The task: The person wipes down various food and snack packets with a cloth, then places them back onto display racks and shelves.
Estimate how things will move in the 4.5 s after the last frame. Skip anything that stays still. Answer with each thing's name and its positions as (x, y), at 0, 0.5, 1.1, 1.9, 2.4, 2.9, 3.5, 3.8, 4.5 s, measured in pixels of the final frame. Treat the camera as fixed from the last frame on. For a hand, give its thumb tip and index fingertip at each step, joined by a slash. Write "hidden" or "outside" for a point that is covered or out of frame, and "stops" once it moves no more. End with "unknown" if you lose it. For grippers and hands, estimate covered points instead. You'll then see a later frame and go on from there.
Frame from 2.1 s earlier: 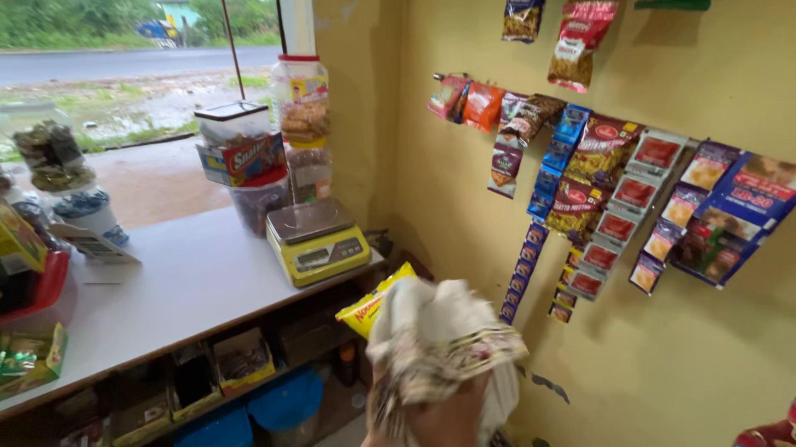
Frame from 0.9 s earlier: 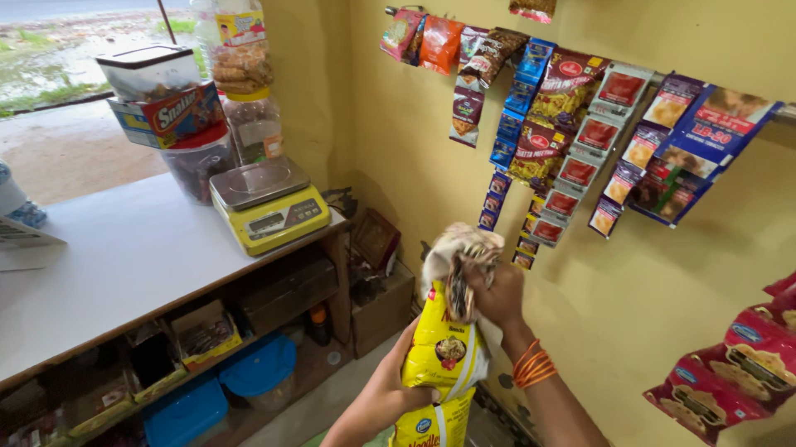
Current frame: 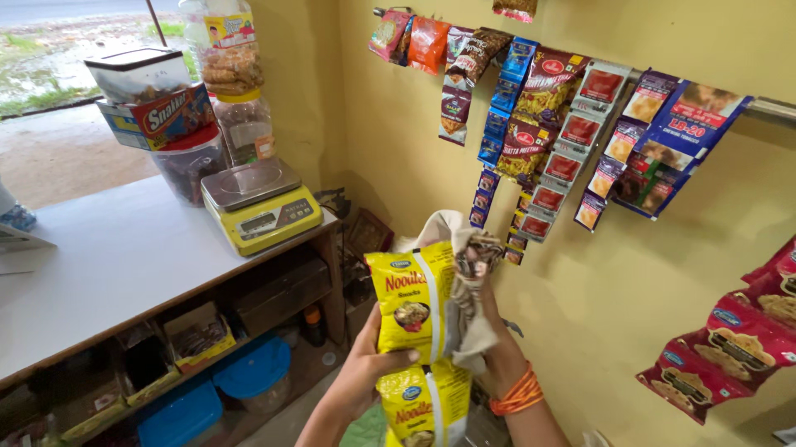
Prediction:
cream patterned cloth: (466, 279) (426, 326) (480, 333) (483, 435) (459, 332) (480, 373) (483, 314) (539, 348) (665, 369)
strip of yellow noodle packets: (417, 335) (382, 262) (415, 319) (397, 302) (366, 299) (408, 318) (414, 289) (477, 283) outside
left hand: (417, 359)/(408, 300) (388, 329)/(410, 315) (400, 308)/(429, 297) (382, 298)/(396, 284) (407, 339)/(416, 327) (388, 322)/(399, 310) (428, 326)/(447, 314) (442, 291)/(472, 280) (716, 227)/(694, 180)
right hand: (441, 269)/(441, 257) (442, 348)/(444, 329) (473, 320)/(468, 306) (481, 426)/(484, 394) (434, 364)/(437, 335) (486, 351)/(482, 337) (426, 336)/(439, 307) (531, 322)/(523, 311) (672, 280)/(714, 227)

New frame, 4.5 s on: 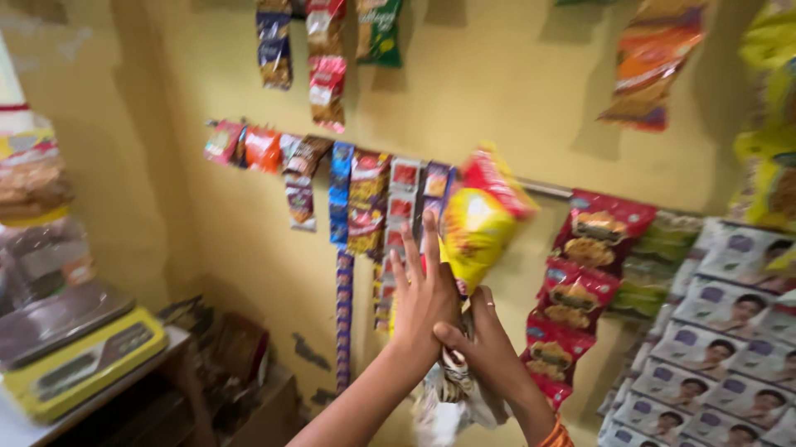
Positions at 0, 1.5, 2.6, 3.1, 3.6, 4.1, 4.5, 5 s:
cream patterned cloth: (450, 397) (573, 264) (468, 194) (473, 191) (494, 197) (472, 206) (470, 203) (428, 290)
strip of yellow noodle packets: (479, 221) (500, 215) (513, 236) stops
left hand: (460, 279)/(438, 249) (510, 180)/(483, 168) (411, 200)/(403, 171) unknown
right hand: (438, 326)/(458, 279) (570, 176)/(562, 190) (420, 176)/(423, 161) (441, 210)/(426, 187) (447, 196)/(442, 186) (423, 200)/(433, 174) (434, 219)/(431, 201) (416, 305)/(417, 295)

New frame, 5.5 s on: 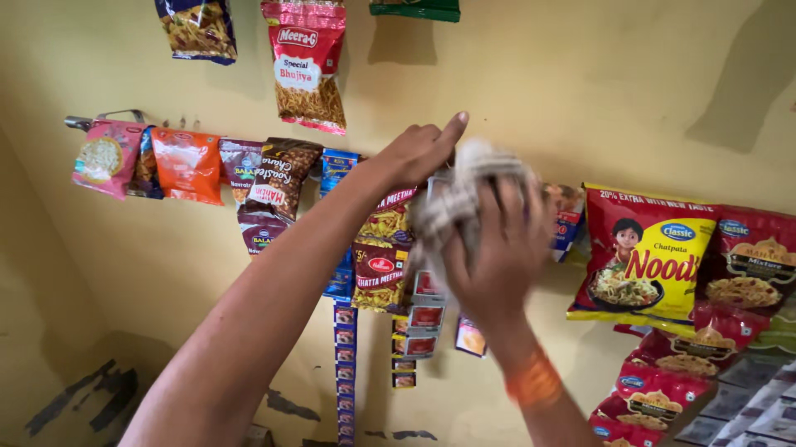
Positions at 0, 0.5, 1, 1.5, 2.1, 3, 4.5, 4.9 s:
cream patterned cloth: (473, 199) (454, 275) (433, 404) (475, 195) (406, 180) (406, 358) (385, 224) (370, 329)
strip of bright blue sachets: (338, 180) (338, 180) (338, 180) (338, 180) (338, 180) (338, 180) (324, 162) (323, 181)
left hand: (462, 114)/(441, 153) (442, 195)/(444, 181) (433, 206)/(442, 168) (424, 198)/(418, 147) (368, 120)/(372, 130) (453, 198)/(446, 145) (306, 166)/(304, 152) (330, 206)/(298, 176)
right hand: (455, 243)/(485, 204) (414, 295)/(418, 269) (468, 389)/(478, 360) (441, 149)/(439, 178) (352, 213)/(359, 171) (434, 344)/(428, 338) (342, 251)/(337, 222) (339, 356)/(336, 316)

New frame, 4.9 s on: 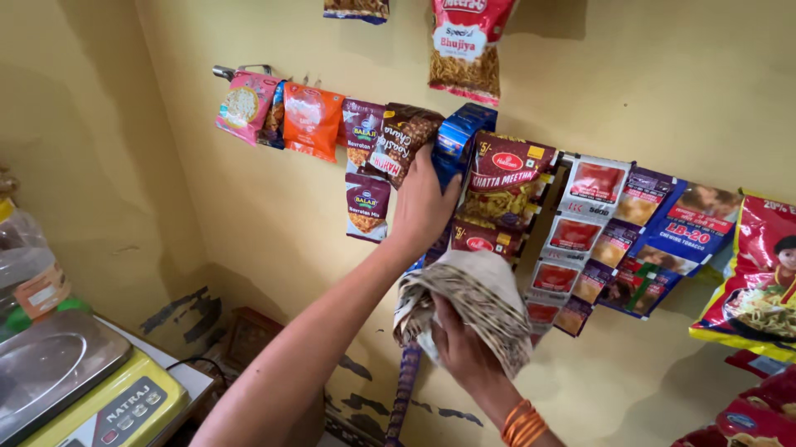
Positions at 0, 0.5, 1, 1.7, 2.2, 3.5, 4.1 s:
cream patterned cloth: (470, 304) (515, 144) (543, 177) (523, 357) (464, 285) outside (567, 366)
strip of bright blue sachets: (455, 149) (441, 230) (466, 149) (426, 345) (441, 375) (432, 300) (531, 206)
left hand: (457, 175)/(430, 142) (454, 179)/(437, 152) (485, 230)/(488, 163) (410, 286)/(405, 247) (423, 312)/(435, 283) (410, 177)/(427, 174) (551, 98)/(577, 109)
right hand: (436, 324)/(438, 285) (457, 136)/(466, 113) (537, 167)/(537, 146) (520, 368)/(514, 339) (426, 268)/(437, 232) outside/(445, 423) (549, 270)/(546, 254)

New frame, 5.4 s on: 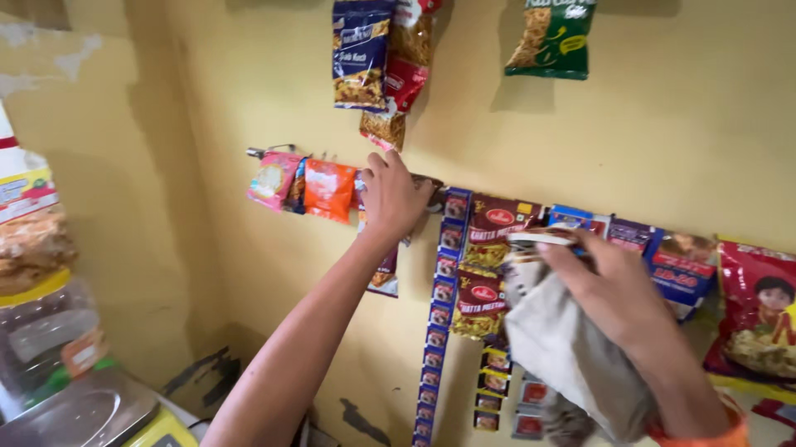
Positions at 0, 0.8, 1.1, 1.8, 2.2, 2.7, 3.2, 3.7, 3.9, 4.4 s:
cream patterned cloth: (572, 348) (422, 258) (436, 308) (411, 414) (493, 396) outside outside outside outside outside
brown roasted chana packets: (425, 192) (388, 156) (392, 259) (379, 363) (408, 403) (409, 412) (400, 400) outside outside outside
left hand: (432, 186)/(395, 156) (395, 143)/(386, 145) (405, 281)/(390, 239) (391, 398)/(407, 382) (397, 408)/(428, 394) (385, 404)/(419, 391) outside outside outside outside
right hand: (546, 251)/(553, 244) (465, 194)/(447, 199) (476, 259)/(455, 235) (403, 432)/(407, 377) (474, 389)/(474, 358) outside (439, 433)/(441, 390) outside outside outside

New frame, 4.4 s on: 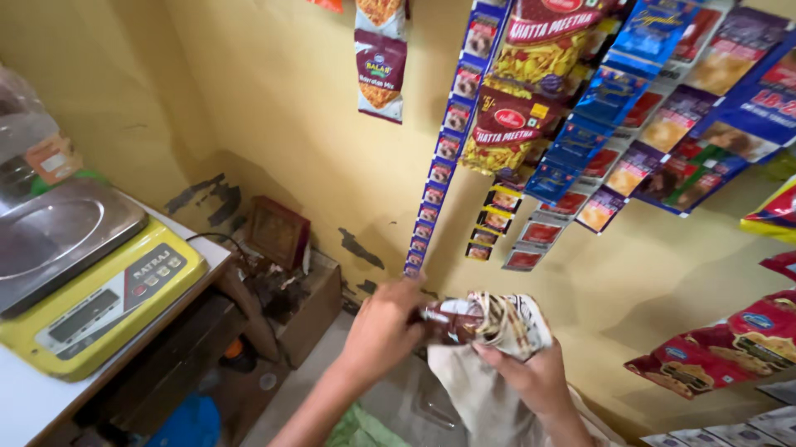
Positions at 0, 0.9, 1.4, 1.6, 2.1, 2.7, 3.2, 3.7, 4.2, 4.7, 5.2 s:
cream patterned cloth: (491, 366) (441, 423) (406, 335) (400, 331) (424, 321) (429, 309) (399, 303) (452, 354) (408, 433) outside (418, 442)
brown roasted chana packets: (450, 319) (395, 323) (395, 350) (394, 362) (394, 393) (397, 371) (396, 253) (348, 282) (391, 287) (382, 309) (392, 301)
left hand: (433, 333)/(437, 306) (373, 280)/(406, 282) (377, 312)/(422, 320) (386, 313)/(424, 323) (395, 323)/(414, 297) (411, 358)/(420, 312) (371, 302)/(399, 290) (328, 264)/(360, 246) (342, 265)/(398, 240) (343, 279)/(408, 256) (352, 273)/(411, 243)
right hand: (488, 349)/(495, 317) (459, 431)/(453, 390) (381, 322)/(382, 261) (384, 299)/(399, 240) (421, 332)/(410, 275) (411, 273)/(408, 243) (380, 341)/(395, 293) (460, 386)/(442, 368) (424, 357)/(413, 352) (407, 387)/(411, 365) (418, 387)/(428, 367)

